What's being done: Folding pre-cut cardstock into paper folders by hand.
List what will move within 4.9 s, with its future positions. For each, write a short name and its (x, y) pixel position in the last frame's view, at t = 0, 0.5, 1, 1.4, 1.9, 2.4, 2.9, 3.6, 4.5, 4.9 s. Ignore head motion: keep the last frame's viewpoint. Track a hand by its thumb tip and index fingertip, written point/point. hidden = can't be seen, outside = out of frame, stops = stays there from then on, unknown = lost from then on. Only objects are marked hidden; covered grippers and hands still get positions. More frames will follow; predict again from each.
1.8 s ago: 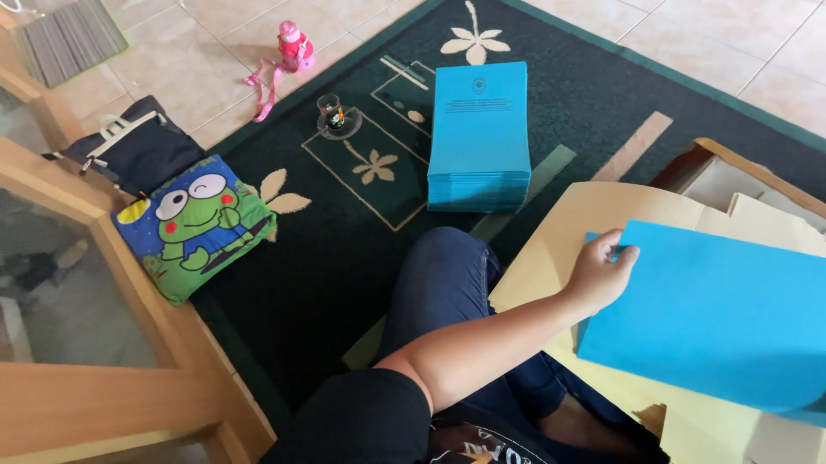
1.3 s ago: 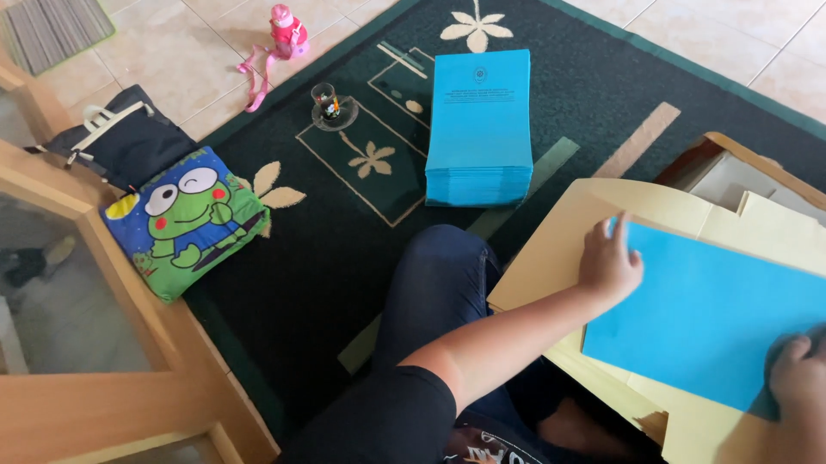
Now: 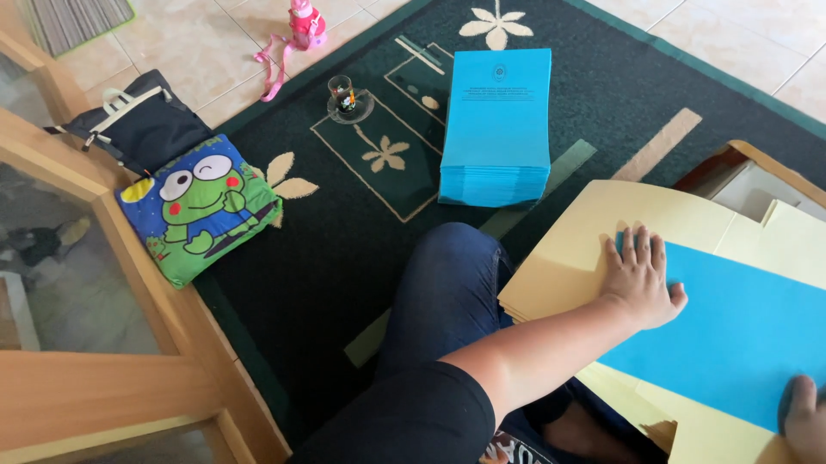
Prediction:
blue cardstock folder: (723, 329) (714, 324) (755, 369) (730, 311) (619, 275) (702, 354) (699, 183) (517, 101) (518, 110) (519, 113)
left hand: (677, 284)/(653, 234) (677, 283)/(652, 234) (678, 293)/(666, 255) (562, 282)/(570, 274) (560, 280)/(568, 261) (640, 324)/(669, 322) (577, 208)/(544, 162) (474, 151)/(461, 136) (499, 170)/(469, 154) (528, 166)/(515, 140)

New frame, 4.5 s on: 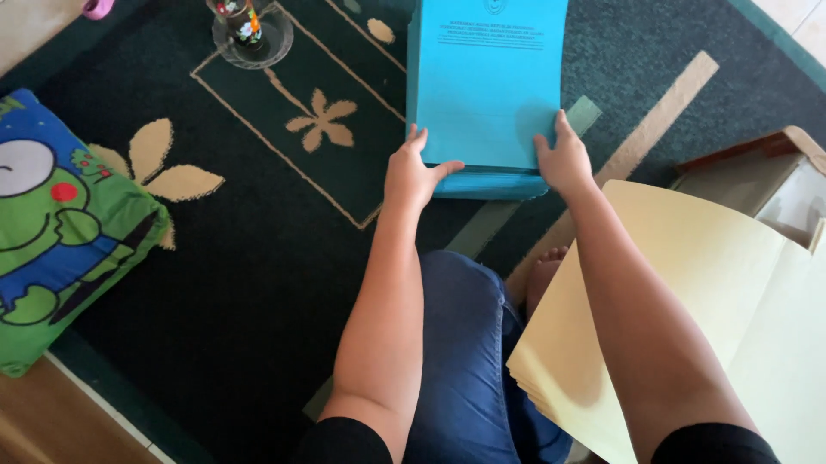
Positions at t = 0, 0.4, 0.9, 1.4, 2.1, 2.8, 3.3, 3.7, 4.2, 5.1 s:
blue cardstock folder: (490, 71) (492, 89) stops
yellow cardstock folder: (749, 322) (749, 322) (749, 322) (767, 366) (759, 356) (738, 334) (706, 316) (717, 326) (740, 340) (738, 374)
left hand: (465, 165)/(424, 132) (511, 177)/(498, 141) (666, 444)/(709, 405) outside/(714, 441) (745, 459)/(731, 448) (704, 441)/(726, 425) (703, 449)/(740, 435) (702, 416)/(719, 406) (734, 460)/(745, 418) outside/(774, 452)
right hand: (537, 138)/(562, 113) (629, 278)/(630, 251) outside outside outside/(804, 457) (726, 439)/(762, 424) outside/(786, 462) outside outside outside

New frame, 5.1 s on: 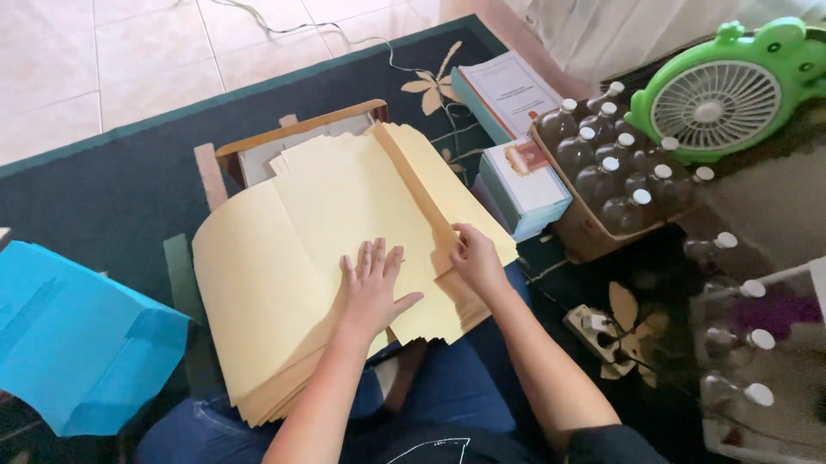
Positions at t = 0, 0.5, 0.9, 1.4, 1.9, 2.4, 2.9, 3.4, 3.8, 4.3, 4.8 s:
yellow cardstock folder: (329, 251) (308, 233) (293, 233) (300, 242) (351, 261) (336, 268) (342, 273) (339, 264) (342, 263) (352, 256) (351, 249)
left hand: (421, 288)/(397, 248) (381, 293)/(398, 252) (372, 297)/(406, 266) (389, 289)/(398, 266) (283, 350)/(275, 340) (243, 294)/(229, 290) (306, 256)/(279, 238) (296, 262)/(265, 248) (307, 267)/(272, 253) (360, 359)/(323, 308) (308, 358)/(301, 329)
right hand: (456, 252)/(455, 227) (414, 283)/(417, 276) (393, 211)/(392, 185) (373, 170)/(380, 146) (463, 221)/(452, 190) (394, 213)/(400, 193) (330, 236)/(328, 204) (362, 198)/(369, 166) (396, 229)/(408, 198) (422, 228)/(440, 211) (444, 202)/(434, 194)

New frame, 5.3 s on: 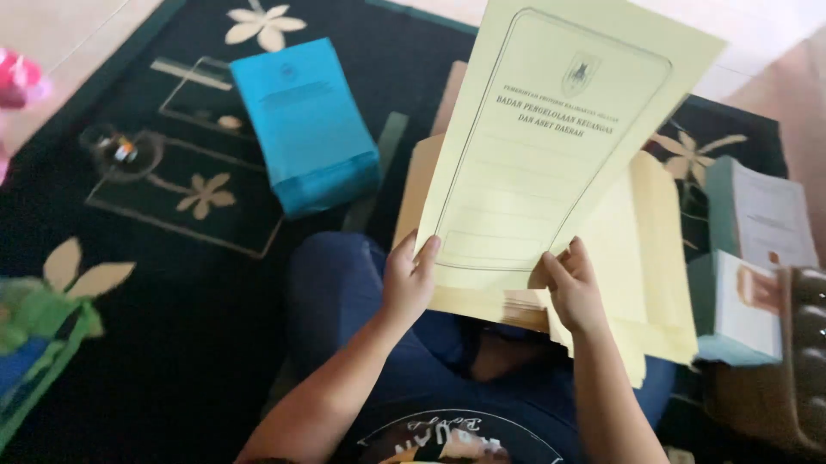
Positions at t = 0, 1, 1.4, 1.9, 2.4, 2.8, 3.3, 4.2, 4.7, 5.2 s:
yellow cardstock folder: (549, 142) (311, 99) (307, 95) (328, 102) stops
yellow cardstock folder: (619, 258) (619, 258) (619, 258) (619, 258) (571, 205) (565, 213) (566, 210) (580, 208) (543, 190) (524, 185)
left hand: (439, 235)/(442, 244) (305, 168)/(281, 159) (306, 171)/(287, 168) (522, 258)/(532, 233) (567, 306)/(573, 280) (577, 276)/(575, 270) (579, 279)/(586, 247) (544, 266)/(564, 259) (556, 292)/(577, 270) (552, 291)/(572, 282)
right hand: (552, 258)/(553, 240) (382, 137)/(386, 117) (378, 141)/(387, 112) (585, 292)/(592, 267) (579, 333)/(605, 280) (600, 304)/(634, 274) (599, 292)/(599, 269) (683, 309)/(669, 291) (576, 302)/(589, 282) (610, 206)/(628, 192)

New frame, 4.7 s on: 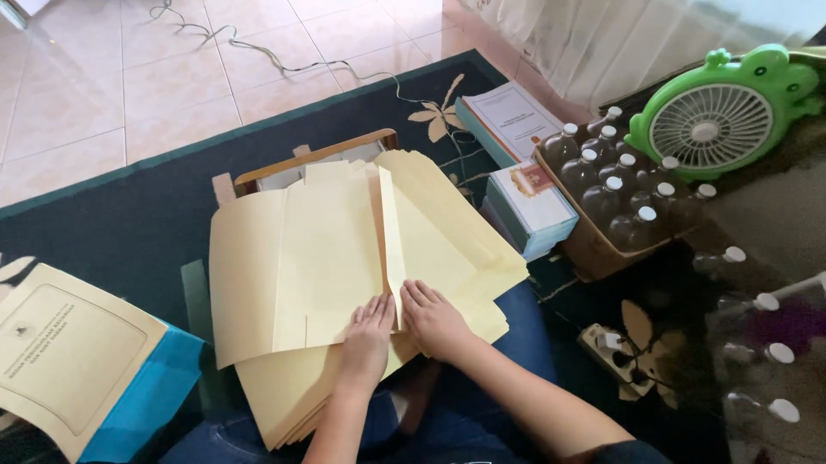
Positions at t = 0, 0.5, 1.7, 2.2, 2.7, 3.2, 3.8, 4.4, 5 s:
yellow cardstock folder: (303, 264) (296, 264) (359, 300) (337, 273) (346, 284) (348, 276) (354, 272) (348, 280) (363, 274)
left hand: (387, 325)/(386, 293) (385, 326)/(394, 303) (299, 393)/(309, 379) (246, 299)/(241, 296) (321, 276)/(292, 262) (308, 280)/(283, 266) (306, 281)/(274, 278) (309, 281)/(274, 275) (311, 286)/(278, 278)
right hand: (407, 318)/(404, 293) (375, 218)/(382, 193) (457, 251)/(455, 225) (408, 224)/(411, 210) (358, 258)/(360, 229) (343, 212)/(355, 183) (367, 246)/(378, 214) (347, 223)/(350, 193) (419, 254)/(437, 230)

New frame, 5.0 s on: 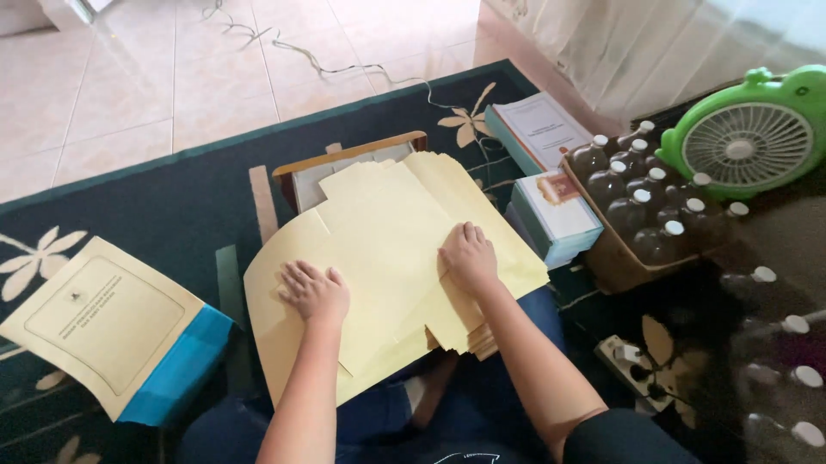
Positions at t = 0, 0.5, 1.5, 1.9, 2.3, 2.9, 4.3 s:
yellow cardstock folder: (385, 264) (384, 257) (149, 251) (77, 307) (117, 308) (109, 317) (109, 317)
left hand: (332, 273)/(301, 263) (358, 351)/(348, 317) (131, 390)/(121, 384) (88, 396)/(48, 398) (122, 396)/(95, 398) (161, 366)/(133, 362) (375, 247)/(349, 229)
right hand: (441, 249)/(459, 228) (469, 228)/(460, 216) (234, 287)/(229, 271) (141, 294)/(129, 278) (194, 300)/(191, 274) (261, 300)/(240, 278) (451, 248)/(487, 226)

